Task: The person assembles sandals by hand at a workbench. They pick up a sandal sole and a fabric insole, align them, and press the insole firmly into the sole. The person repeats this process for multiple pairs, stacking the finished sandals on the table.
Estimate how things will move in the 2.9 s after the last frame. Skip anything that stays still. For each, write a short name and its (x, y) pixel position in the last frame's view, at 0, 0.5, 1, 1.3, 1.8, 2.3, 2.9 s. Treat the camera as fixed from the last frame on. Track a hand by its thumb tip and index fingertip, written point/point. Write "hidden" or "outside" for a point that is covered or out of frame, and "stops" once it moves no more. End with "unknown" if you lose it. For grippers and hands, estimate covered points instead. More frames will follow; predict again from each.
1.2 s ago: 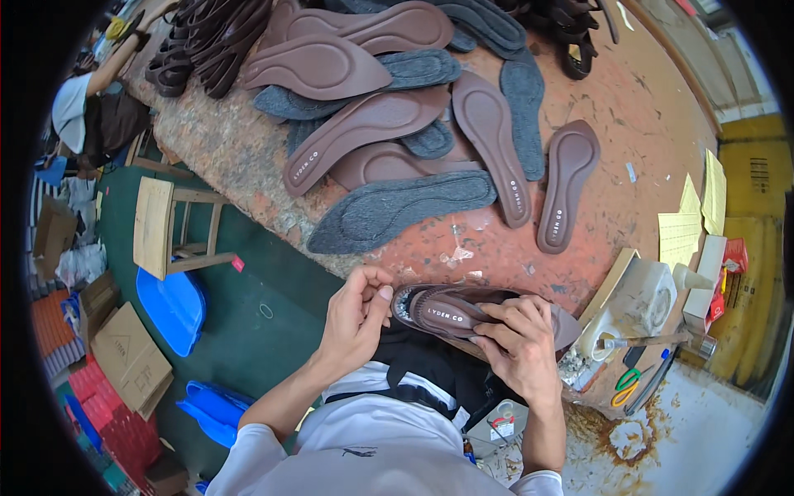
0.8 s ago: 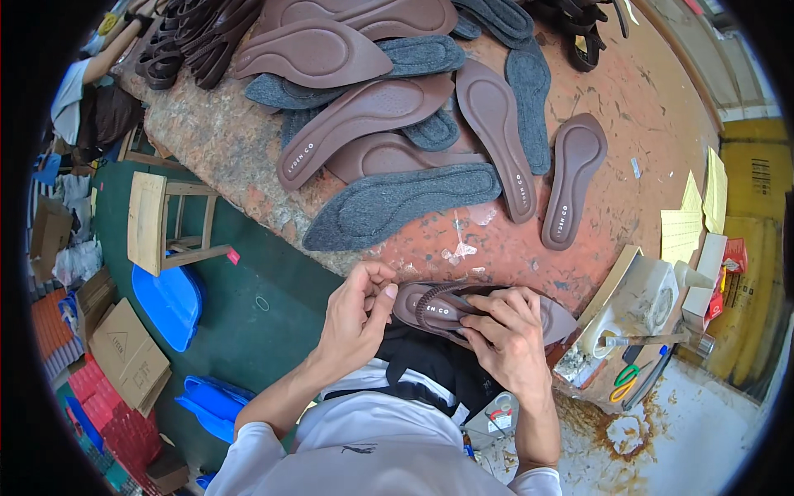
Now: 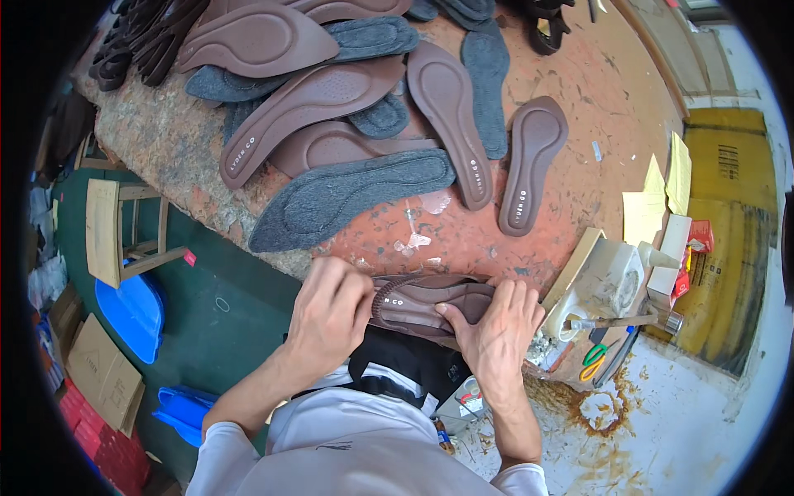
brown pointed slingback sandal: (444, 308) (487, 270) (502, 260) (490, 267) (381, 318) hidden hidden
brown insole with white logo: (532, 164) (532, 164) (532, 164) (532, 164) (532, 164) (532, 164) (510, 94)
brown insole with white logo: (450, 122) (450, 122) (450, 122) (450, 122) (450, 122) (450, 122) (444, 102)
gray fabric insole: (350, 196) (350, 196) (350, 196) (350, 196) (350, 196) (350, 196) (348, 167)
gray fabric insole: (488, 84) (488, 84) (488, 84) (488, 84) (488, 84) (488, 84) (473, 40)
left hand: (371, 301)/(365, 285) (446, 359)/(457, 315) (453, 352)/(451, 292) (452, 340)/(461, 300) (363, 347)/(372, 322) unknown
right hand: (447, 311)/(490, 288) (403, 355)/(464, 299) (405, 299)/(485, 259) (429, 271)/(493, 247) (541, 350)/(522, 307) (455, 277)/(465, 275) (409, 127)/(487, 108)

